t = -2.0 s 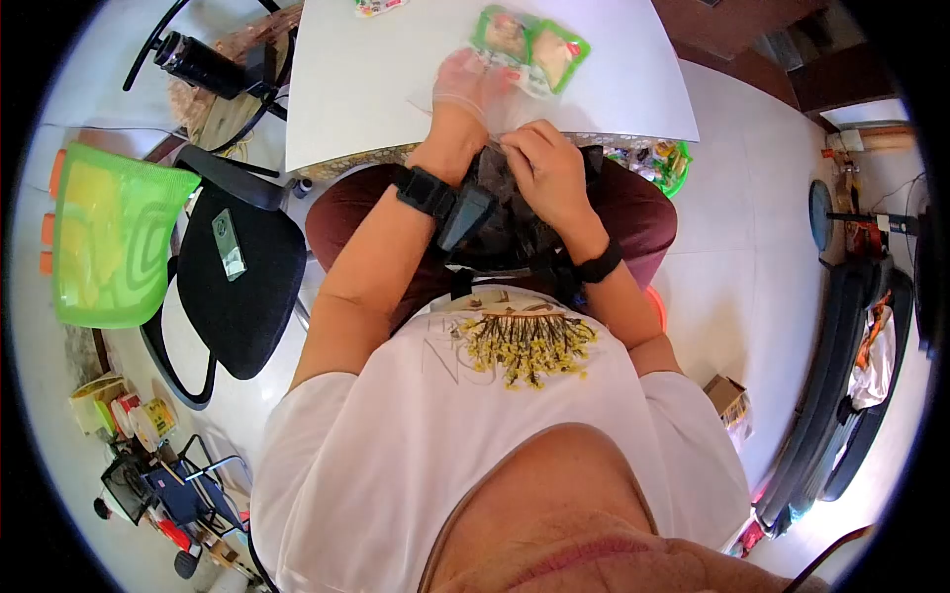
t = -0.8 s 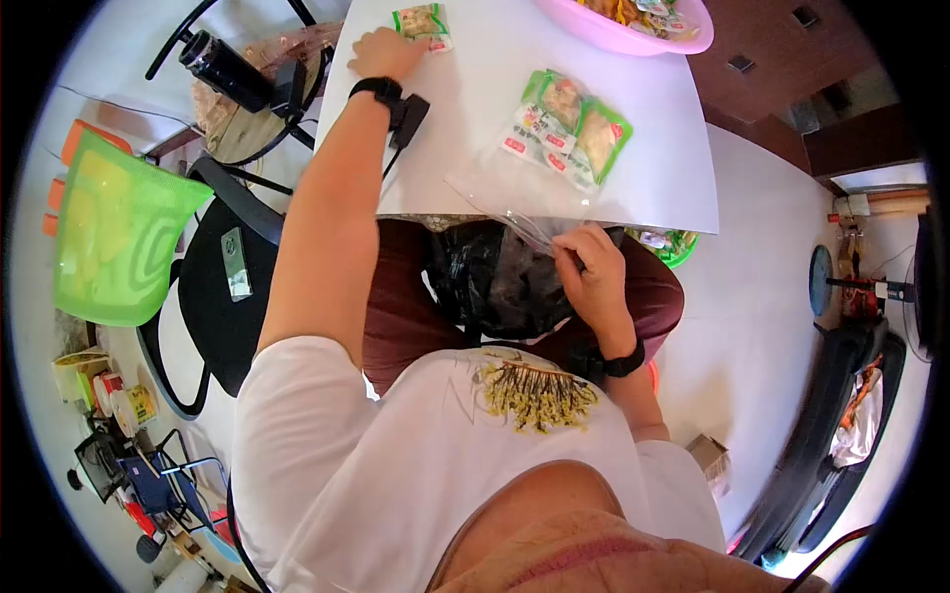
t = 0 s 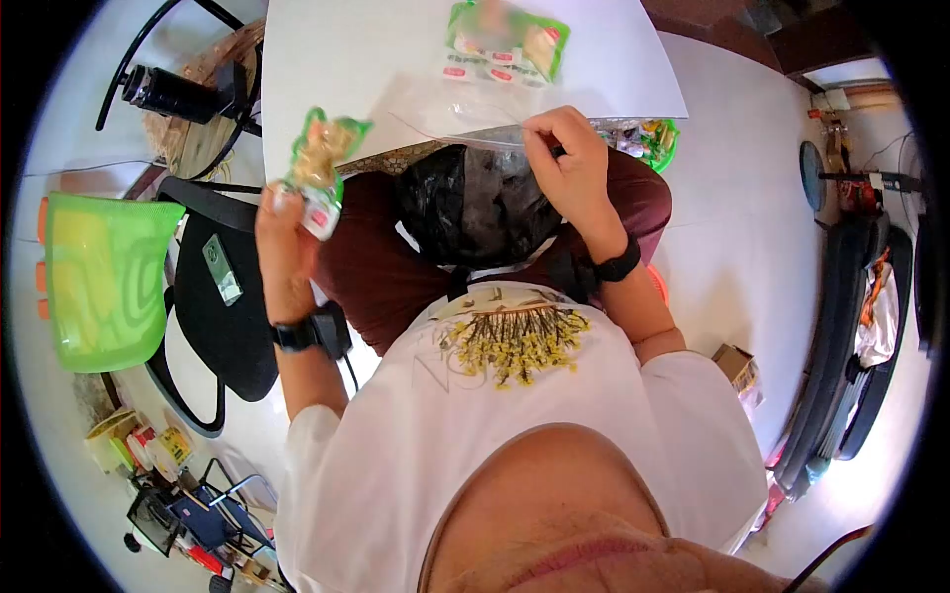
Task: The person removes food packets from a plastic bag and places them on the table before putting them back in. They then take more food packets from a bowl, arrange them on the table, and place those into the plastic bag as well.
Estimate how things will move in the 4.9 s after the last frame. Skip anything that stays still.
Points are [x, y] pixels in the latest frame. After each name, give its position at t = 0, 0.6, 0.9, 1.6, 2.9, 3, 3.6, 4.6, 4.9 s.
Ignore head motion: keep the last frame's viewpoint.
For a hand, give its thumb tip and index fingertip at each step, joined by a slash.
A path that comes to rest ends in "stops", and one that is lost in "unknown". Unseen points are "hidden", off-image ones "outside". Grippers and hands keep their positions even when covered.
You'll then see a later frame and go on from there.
clear zip-top plastic bag: [478, 82] [498, 82] [511, 77] [509, 74] [509, 73] [516, 68] [560, 0] [619, 49] [682, 229]
green and white food packet: [321, 169] [471, 144] [512, 77] [546, 48] hidden hidden hidden hidden hidden
green and white food packet: [478, 40] [478, 40] [478, 40] [478, 40] [486, 46] [487, 42] [509, 22] [534, 80] [578, 221]
left hand: [296, 190]/[298, 176] [434, 154]/[444, 128] [476, 94]/[487, 80] [522, 57]/[523, 55] [422, 98]/[426, 88] [427, 87]/[432, 75] outside outside [571, 88]/[595, 62]
right hand: [531, 134]/[533, 129] [534, 137]/[532, 128] [534, 140]/[534, 133] [540, 149]/[539, 140] [581, 124]/[587, 118] [591, 109]/[601, 104] outside [739, 23]/[725, 12] [795, 221]/[787, 221]

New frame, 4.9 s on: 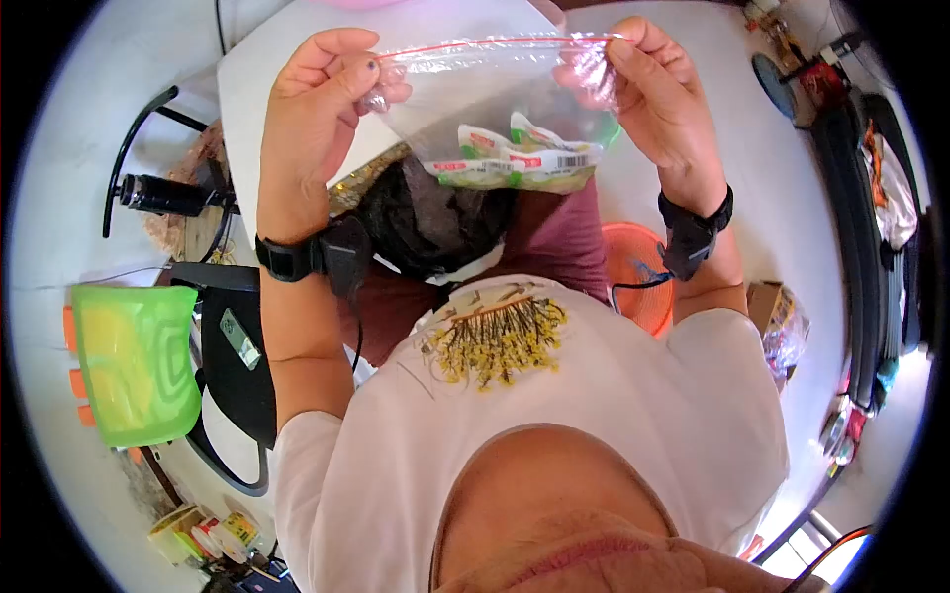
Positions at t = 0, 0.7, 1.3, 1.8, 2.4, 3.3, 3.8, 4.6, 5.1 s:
clear zip-top plastic bag: [502, 111] [563, 161] [566, 161] [562, 160] [565, 161] [574, 168] [616, 224] [643, 265] [600, 267]
green and white food packet: [472, 172] [526, 199] [531, 198] [527, 199] [528, 201] [531, 201] hidden hidden hidden
left hand: [361, 65]/[372, 41] [507, 77]/[515, 71] [577, 96]/[569, 91] [498, 91]/[500, 89] [516, 81]/[521, 83] [517, 87]/[524, 90] unknown
right hand: [617, 42]/[607, 47] [636, 100]/[630, 101] [645, 103]/[641, 102] [643, 102]/[641, 102] [651, 98]/[640, 91] [662, 125]/[664, 122] unknown

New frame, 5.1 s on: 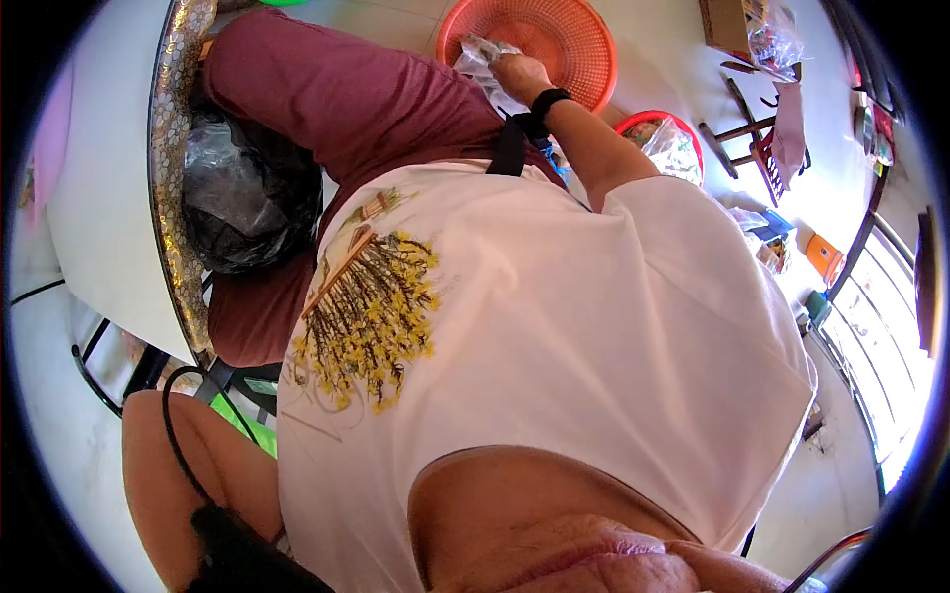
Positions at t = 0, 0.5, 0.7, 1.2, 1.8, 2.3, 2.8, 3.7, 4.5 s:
right hand: [500, 74]/[499, 74] [506, 57]/[502, 53] [516, 41]/[511, 37] [490, 84]/[488, 84] [471, 55]/[483, 43] [358, 31]/[361, 13] [285, 77]/[282, 63] [63, 240]/[54, 235] unknown

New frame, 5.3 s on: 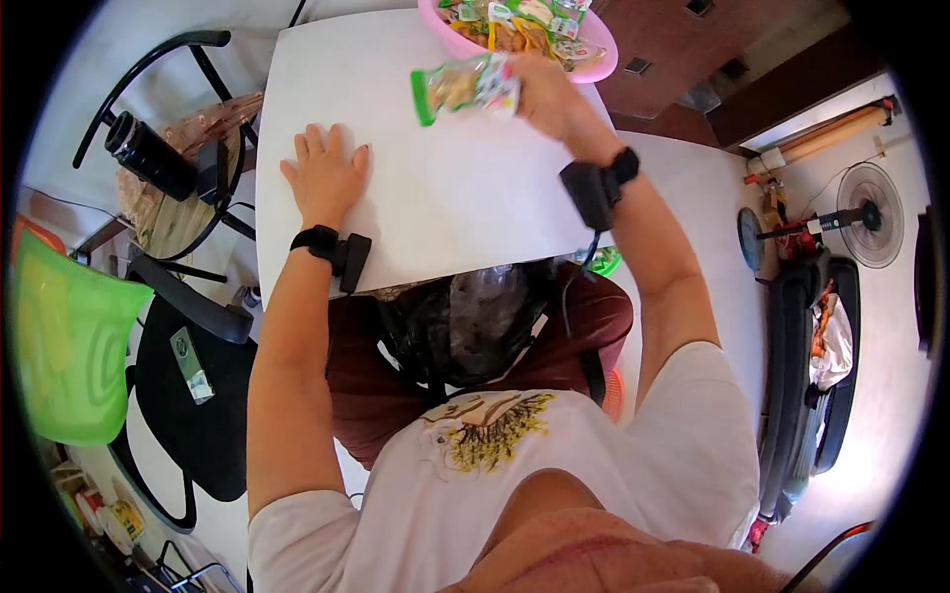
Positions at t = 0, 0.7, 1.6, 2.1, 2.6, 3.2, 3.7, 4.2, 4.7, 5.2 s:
green and white food packet: [466, 89] [397, 140] [397, 140] [397, 140] [397, 140] [397, 140] [352, 95] [361, 74] stops
green and white food packet: hidden hidden hidden [472, 34] [494, 131] [426, 135] [403, 90] stops
left hand: [358, 150]/[333, 127] [355, 152]/[333, 126] [354, 151]/[332, 126] [355, 150]/[333, 128] [358, 150]/[336, 129] [348, 146]/[328, 128] [363, 145]/[316, 118] [362, 148]/[318, 119] [363, 150]/[322, 122] [362, 154]/[332, 132]
right hand: [510, 61]/[497, 65] outside outside [514, 12]/[516, 15] [495, 93]/[489, 91] [427, 177]/[406, 132] [359, 131]/[357, 91] [382, 67]/[397, 30] [488, 44]/[520, 25] [542, 28]/[549, 27]

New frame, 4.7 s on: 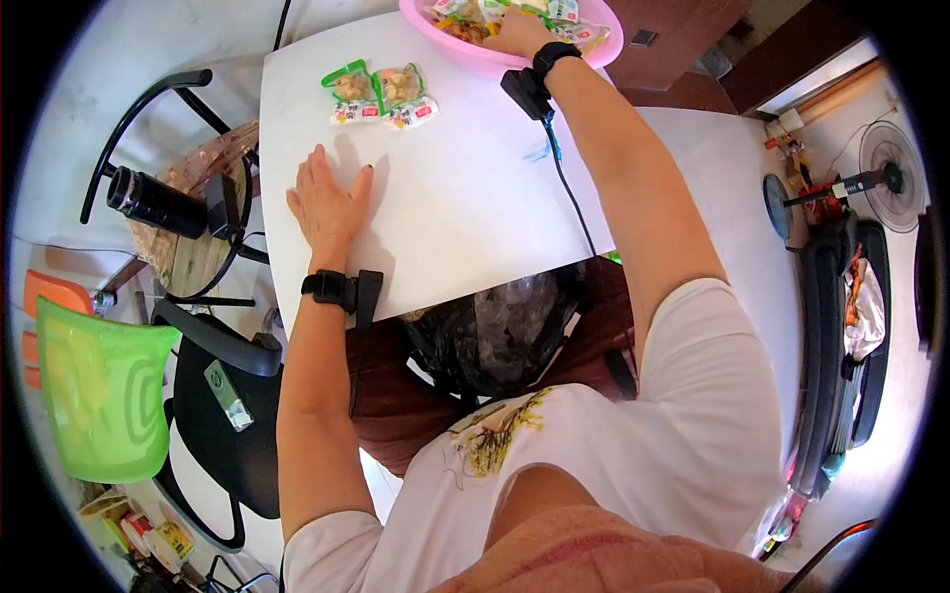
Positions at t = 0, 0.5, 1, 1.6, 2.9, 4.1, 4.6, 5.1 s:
yellow and white food packet: hidden [538, 31] [510, 58] [436, 231] [429, 231] [352, 248] [307, 240] [300, 235]
yellow and white food packet: hidden [547, 37] [528, 76] [470, 193] [497, 207] [408, 227] [359, 217] [351, 208]
left hand: [365, 173]/[318, 149] [365, 177]/[331, 158] [363, 178]/[331, 159] [362, 175]/[332, 154] [410, 232]/[390, 227] [338, 251]/[315, 235] [296, 248]/[276, 234] [291, 243]/[273, 229]
right hand: [482, 39]/[512, 14] [536, 15]/[545, 12] [545, 66]/[536, 44] [510, 232]/[503, 198] [511, 244]/[526, 219] [420, 258]/[404, 226] [370, 244]/[351, 213] [362, 236]/[358, 203]

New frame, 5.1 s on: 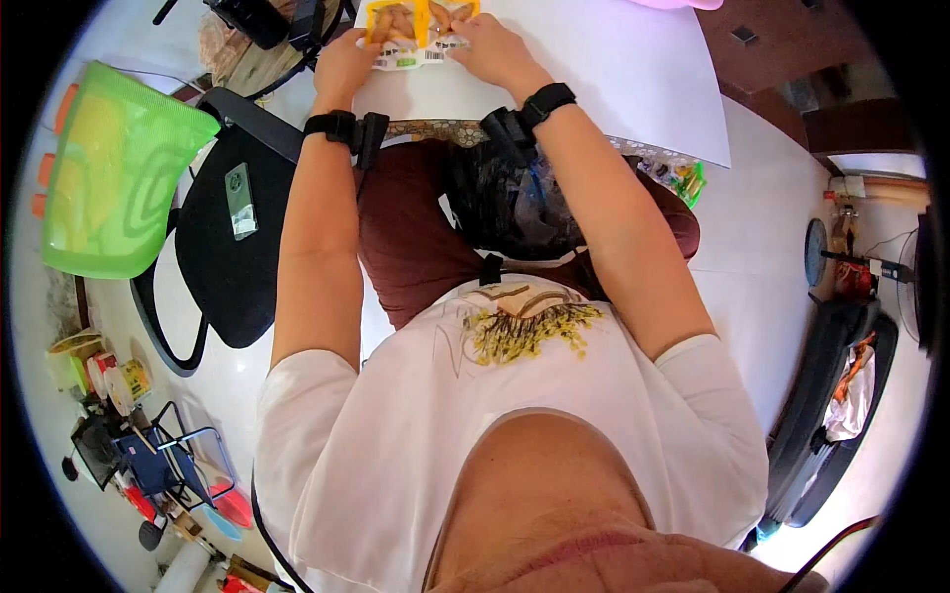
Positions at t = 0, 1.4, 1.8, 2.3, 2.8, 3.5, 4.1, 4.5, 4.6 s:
yellow and white food packet: [393, 33] [419, 23] [419, 23] [419, 23] [405, 25] [406, 8] [401, 45] [409, 42] [413, 42]
yellow and white food packet: [450, 25] [463, 15] [479, 14] [472, 26] [479, 35] stops
left hand: [377, 44]/[362, 32] [480, 38]/[465, 24] [454, 7]/[455, 2] [449, 26]/[449, 29] [404, 49]/[360, 48] [395, 31]/[392, 27] [420, 89]/[420, 78] [400, 57]/[399, 43] [402, 43]/[395, 20]
right hand: [451, 50]/[457, 26] [703, 209]/[697, 202] stops

